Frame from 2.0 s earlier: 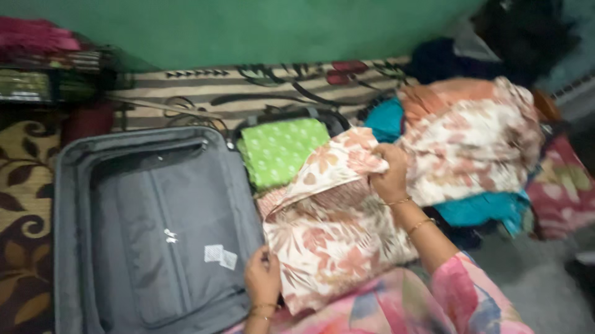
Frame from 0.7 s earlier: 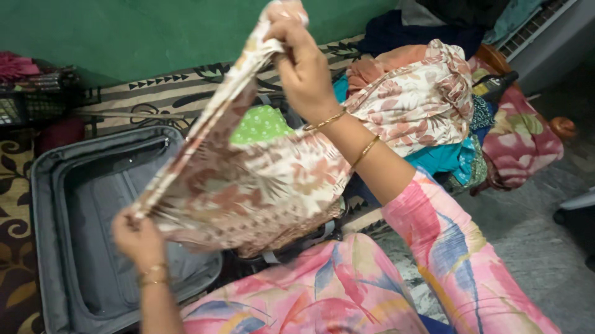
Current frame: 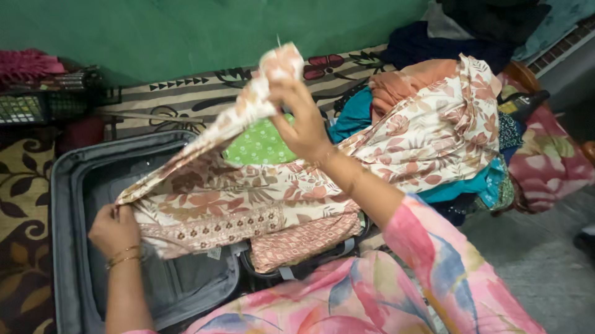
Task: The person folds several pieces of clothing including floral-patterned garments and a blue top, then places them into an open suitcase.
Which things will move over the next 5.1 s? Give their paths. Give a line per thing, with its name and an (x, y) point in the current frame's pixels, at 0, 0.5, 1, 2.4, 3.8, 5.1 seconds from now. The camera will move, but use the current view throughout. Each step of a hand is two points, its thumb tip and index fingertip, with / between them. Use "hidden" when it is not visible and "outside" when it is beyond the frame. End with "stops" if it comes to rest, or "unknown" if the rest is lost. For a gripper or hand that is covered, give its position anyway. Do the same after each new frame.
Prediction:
cream and rust floral garment: (297, 186) (329, 173) (332, 174) (331, 171) (286, 190) (250, 205)
left hand: (122, 206)/(118, 207) (202, 208)/(198, 196) (221, 187)/(219, 175) (198, 214)/(182, 202) (93, 213)/(90, 186) (266, 226)/(236, 208)
right hand: (276, 114)/(273, 100) (306, 198)/(304, 189) (335, 155)/(337, 156) (322, 142)/(328, 127) (384, 179)/(380, 177) (326, 138)/(325, 138)

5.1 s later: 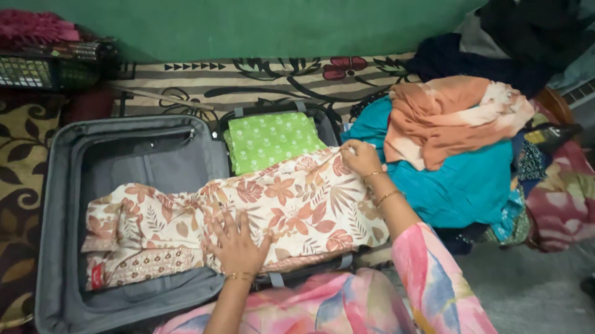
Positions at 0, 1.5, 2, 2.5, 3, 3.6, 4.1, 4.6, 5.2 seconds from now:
cream and rust floral garment: (256, 212) (278, 206) (271, 206) (281, 204) (245, 220) (228, 229) (234, 225) (231, 228) (245, 244)
left hand: (269, 235)/(241, 212) (249, 263)/(245, 226) (309, 262)/(296, 222) (298, 252)/(294, 229) (204, 215)/(219, 203) (211, 248)/(204, 234) (222, 249)/(208, 231) (225, 242)/(225, 232) (227, 242)/(228, 225)
right hand: (344, 151)/(342, 150) (431, 191)/(445, 184) (409, 188)/(397, 180) (444, 174)/(441, 163) (271, 278)/(257, 268) (279, 220)/(277, 206) (240, 198)/(238, 191) (291, 272)/(289, 270) (216, 237)/(211, 229)

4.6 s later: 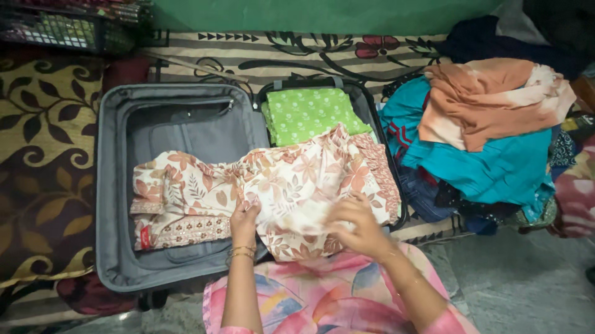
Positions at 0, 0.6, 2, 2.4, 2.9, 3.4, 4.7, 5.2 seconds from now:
cream and rust floral garment: (270, 190) (283, 206) (322, 175) (313, 171) (307, 174) (319, 176) (328, 167) (322, 166)
left hand: (257, 205)/(256, 196) (261, 205)/(262, 189) (301, 216)/(294, 197) (326, 231)/(317, 198) (330, 233)/(320, 198) (356, 216)/(336, 175) (341, 184)/(311, 156) (355, 200)/(330, 171)
right hand: (334, 230)/(332, 229) (263, 194)/(259, 187) (522, 126)/(507, 119) (498, 97)/(501, 95) (473, 160)/(490, 156) (486, 169)/(505, 156) (408, 148)/(416, 131) (454, 128)/(481, 118)

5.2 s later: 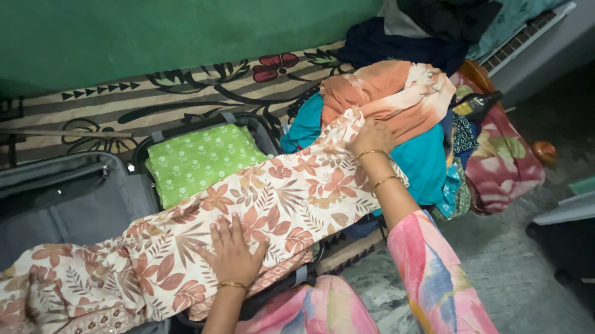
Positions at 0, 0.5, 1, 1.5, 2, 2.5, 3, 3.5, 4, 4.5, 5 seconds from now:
cream and rust floral garment: (218, 218) (213, 218) (207, 228) (213, 230) (235, 226) (238, 225) (240, 229) (215, 257) (260, 197) (287, 197) (287, 205)
left hand: (265, 243)/(232, 219) (263, 243)/(231, 219) (266, 243)/(233, 217) (117, 284)/(92, 276) (48, 324)/outside (41, 328)/(3, 320) outside outside/(15, 307) (120, 250)/(95, 239) (195, 245)/(182, 241) (202, 275)/(187, 271)
right hand: (346, 142)/(368, 127) (349, 143)/(354, 135) (341, 134)/(351, 110) (183, 280)/(179, 252) (174, 300)/(173, 273) (175, 300)/(173, 273) (174, 303)/(173, 275) outside/(77, 299) (299, 151)/(293, 144) (345, 152)/(341, 147) (206, 205)/(207, 198)

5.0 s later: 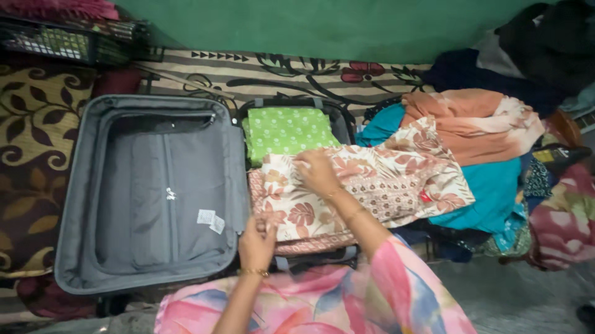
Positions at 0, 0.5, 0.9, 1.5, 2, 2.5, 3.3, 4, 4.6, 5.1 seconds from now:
cream and rust floral garment: (363, 186) (353, 172) (363, 178) (306, 182) (261, 195) (276, 196) (300, 197) (306, 194) (314, 213) (317, 217)
left hand: (273, 222)/(261, 215) (285, 223)/(277, 219) (281, 221)/(268, 214) (219, 191)/(211, 145) (149, 221)/(148, 176) (233, 205)/(226, 158) (256, 197)/(240, 182) (270, 213)/(246, 197) (258, 207)/(248, 201) (251, 210)/(254, 208)
right hand: (295, 164)/(297, 159) (261, 140)/(263, 140) (292, 145)/(295, 134) (328, 208)/(336, 192) (265, 217)/(278, 190) (269, 176)/(256, 175) (354, 171)/(349, 179) (305, 208)/(332, 182) (307, 272)/(298, 251) (338, 274)/(330, 256)

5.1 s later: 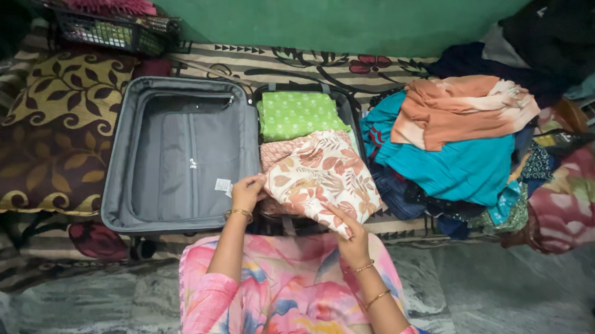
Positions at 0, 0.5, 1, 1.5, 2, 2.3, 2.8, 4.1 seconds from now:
cream and rust floral garment: (321, 181) (323, 181) (324, 184) (347, 198) (320, 194) (311, 179) (312, 176) (314, 167)
left hand: (264, 178)/(266, 177) (256, 179)/(261, 185) (250, 174)/(253, 178) (315, 220)/(315, 195) (292, 139)/(294, 120) (283, 154)/(274, 135) (283, 198)/(265, 179) (321, 196)/(302, 159)
right hand: (336, 223)/(329, 206) (337, 221)/(337, 204) (350, 218)/(349, 204) (369, 220)/(360, 207) (369, 128)/(361, 126) (348, 157)/(357, 152) (353, 169)/(360, 168) (311, 165)/(326, 142)

